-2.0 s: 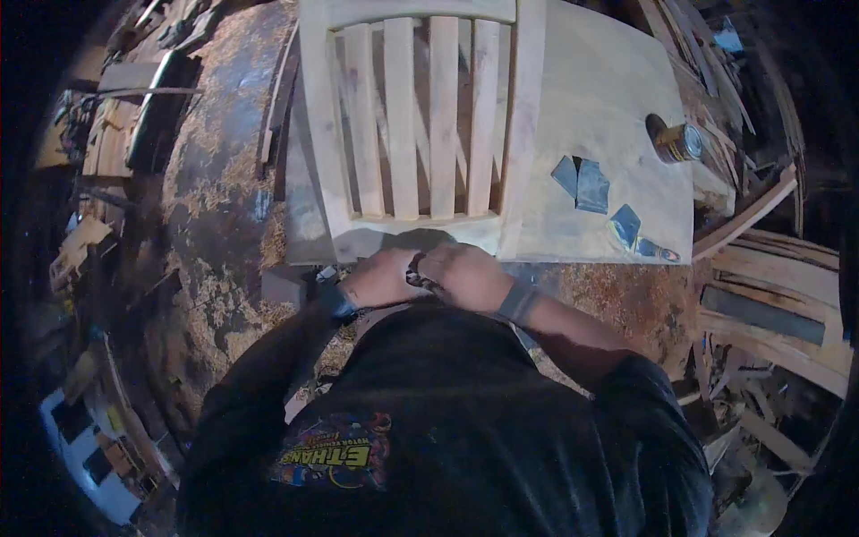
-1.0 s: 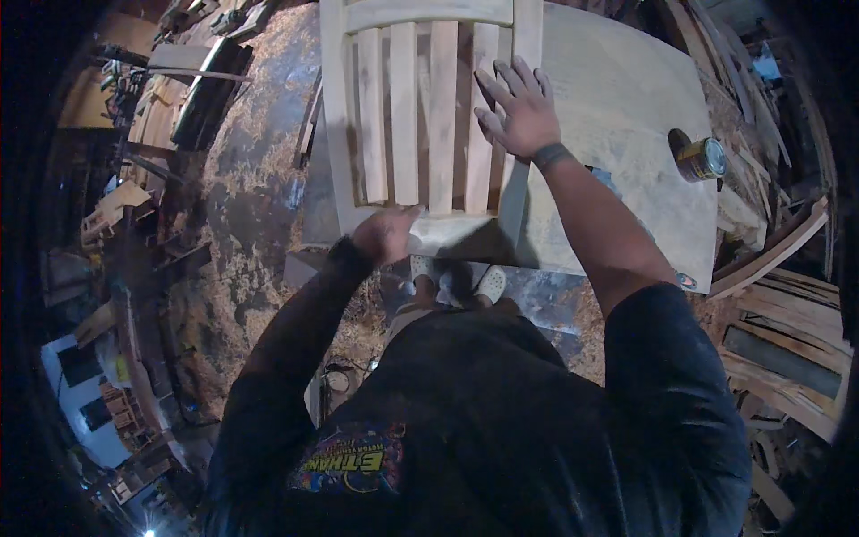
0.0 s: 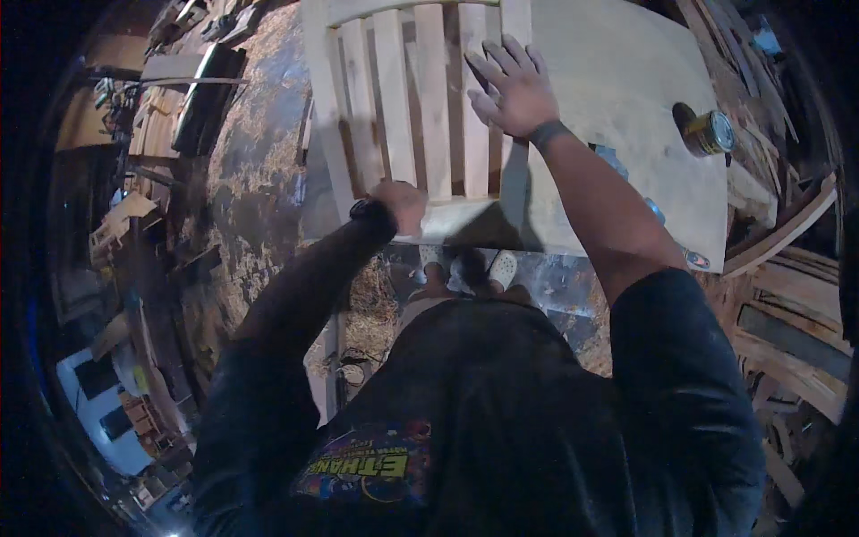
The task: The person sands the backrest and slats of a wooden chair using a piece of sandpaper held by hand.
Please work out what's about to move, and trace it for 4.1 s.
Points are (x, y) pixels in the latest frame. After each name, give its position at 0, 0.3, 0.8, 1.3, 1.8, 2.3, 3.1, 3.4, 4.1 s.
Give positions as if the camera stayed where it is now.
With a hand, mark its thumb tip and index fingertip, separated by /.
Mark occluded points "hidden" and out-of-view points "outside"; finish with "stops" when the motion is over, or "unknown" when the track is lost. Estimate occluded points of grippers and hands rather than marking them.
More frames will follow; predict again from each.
left hand: (411, 243)/(408, 210) (428, 240)/(413, 204) (440, 246)/(417, 213) (435, 245)/(425, 206) (401, 233)/(413, 197) (416, 235)/(411, 202) (392, 206)/(389, 197) (394, 214)/(390, 196) (382, 229)/(379, 207)

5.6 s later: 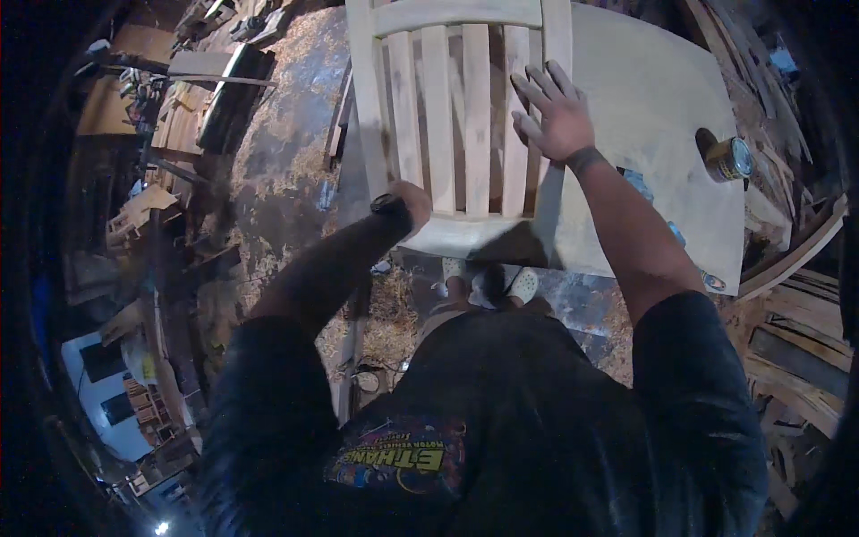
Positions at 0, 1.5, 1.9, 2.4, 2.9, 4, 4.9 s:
left hand: (399, 234)/(402, 221) (392, 244)/(401, 210) (392, 247)/(398, 218) (398, 216)/(394, 209) (393, 248)/(394, 223) (384, 236)/(387, 219) (388, 244)/(403, 206)

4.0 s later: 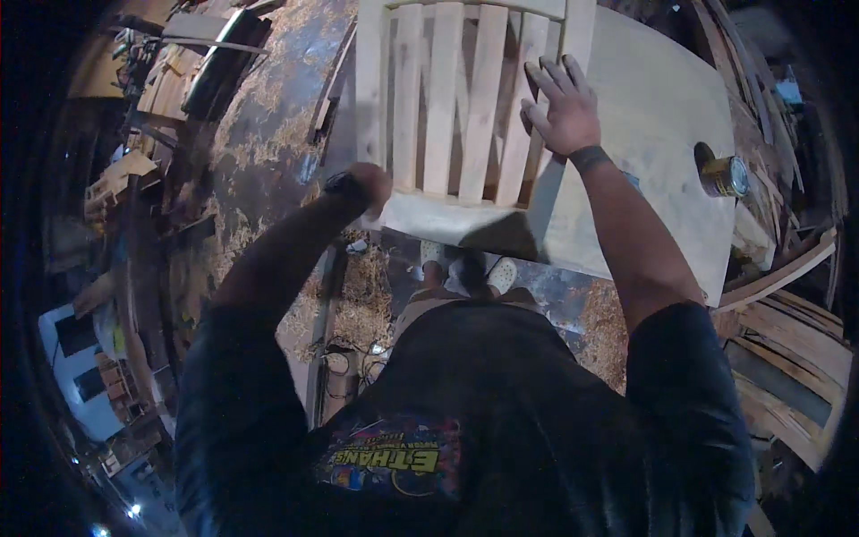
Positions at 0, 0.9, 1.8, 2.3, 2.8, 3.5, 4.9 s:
small folded sandpaper piece: hidden (383, 186) (375, 215) (491, 277) (493, 249) (510, 237) (627, 224)
left hand: (367, 214)/(371, 197) (370, 222)/(389, 184) (365, 218)/(376, 202) (481, 284)/(485, 273) (475, 286)/(485, 258) (402, 204)/(414, 184) (426, 18)/outside
right hand: (528, 101)/(530, 66) (530, 104)/(532, 68) (527, 107)/(529, 69) (501, 266)/(490, 273) (497, 235)/(493, 232) (517, 248)/(511, 242) (622, 218)/(632, 227)

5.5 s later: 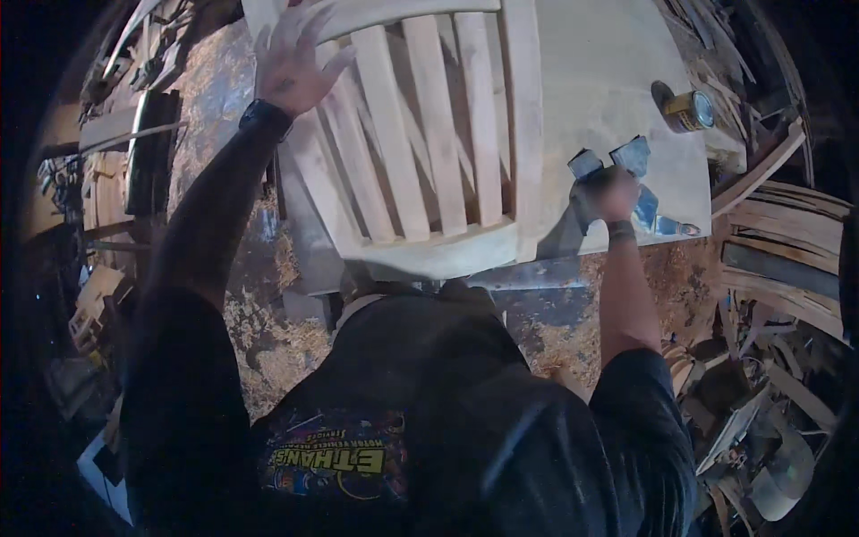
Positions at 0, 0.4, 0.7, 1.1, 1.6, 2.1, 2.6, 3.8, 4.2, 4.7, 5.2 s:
flat blue-gray sandpaper sheet: (588, 168) (573, 215) (568, 199) (578, 198) (381, 237) (384, 251) (374, 246) (406, 233) (401, 229) (445, 239) (434, 230)
left hand: (347, 52)/(324, 7) (360, 56)/(340, 3) (370, 52)/outside stops
right hand: (587, 183)/(608, 166) (572, 214)/(584, 210) (559, 195)/(568, 197) (576, 200)/(586, 193) (400, 252)/(412, 220) (393, 281)/(415, 235) (371, 263)/(412, 226) (398, 244)/(402, 241) (392, 245)/(396, 244) (443, 267)/(448, 238) (434, 235)/(427, 245)

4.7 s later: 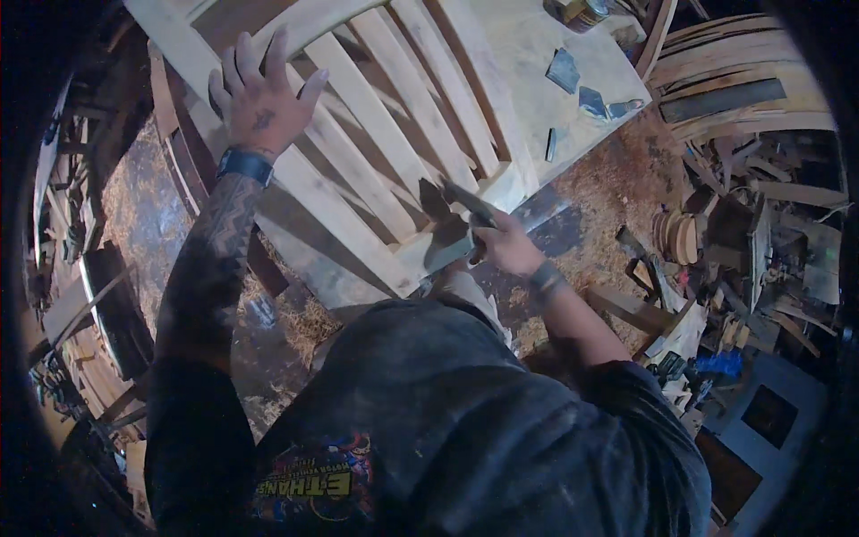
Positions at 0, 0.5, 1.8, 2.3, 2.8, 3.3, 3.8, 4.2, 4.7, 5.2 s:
flat blue-gray sandpaper sheet: (468, 203) (451, 203) (491, 177) (516, 148) (506, 150) (539, 137) (488, 194) (421, 203) (386, 203) (378, 213)
left hand: (321, 72)/(286, 27) (322, 73)/(284, 29) (318, 72)/(283, 28) (321, 72)/(283, 27) (323, 72)/(285, 27) (316, 73)/(279, 31) (495, 216)/(484, 201) (407, 248)/(385, 252) (363, 256)/(352, 255) (360, 246)/(344, 247)
right hand: (473, 234)/(460, 209) (446, 213)/(442, 227) (480, 180)/(484, 207) (516, 165)/(520, 171) (507, 158)/(526, 191) (542, 150)/(542, 179) (503, 193)/(484, 177) (431, 216)/(409, 199) (396, 216)/(387, 186) (393, 222)/(372, 202)

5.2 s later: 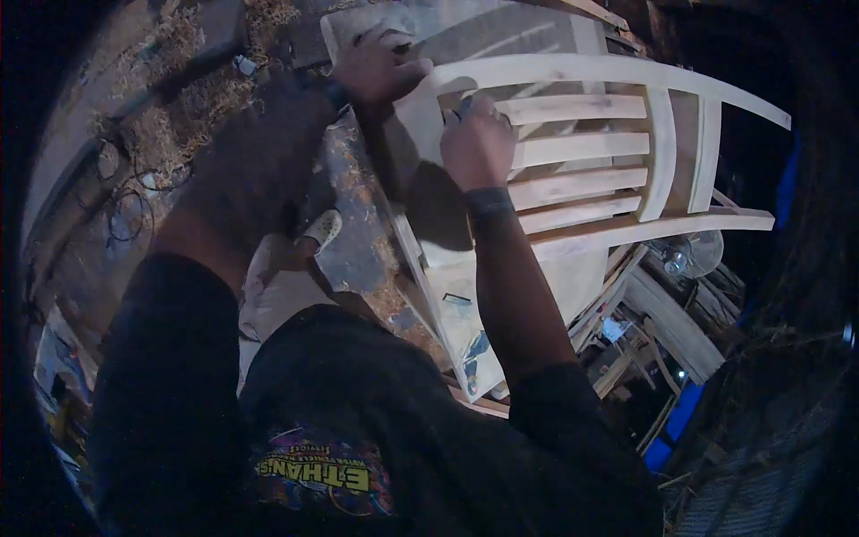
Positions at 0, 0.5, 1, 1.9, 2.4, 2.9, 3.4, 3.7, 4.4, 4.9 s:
flat blue-gray sandpaper sheet: (464, 107) (466, 103) (464, 121) (468, 156) (478, 194) (472, 202) (479, 210) (446, 295) (473, 234) (474, 210)
left hand: (423, 74)/(410, 59) (430, 71)/(409, 41) (432, 70)/(413, 47) (421, 69)/(402, 58) (421, 60)/(395, 67) (412, 58)/(399, 52) (399, 56)/(392, 41) (377, 209)/(386, 192) (473, 232)/(489, 215) (464, 214)/(484, 195)
right hand: (446, 119)/(480, 107) (450, 113)/(474, 108) (451, 128)/(468, 125) (457, 158)/(478, 151) (471, 195)/(483, 194) (462, 194)/(476, 190) (472, 232)/(480, 225) (455, 278)/(459, 275) (428, 282)/(442, 272) (455, 277)/(447, 280)

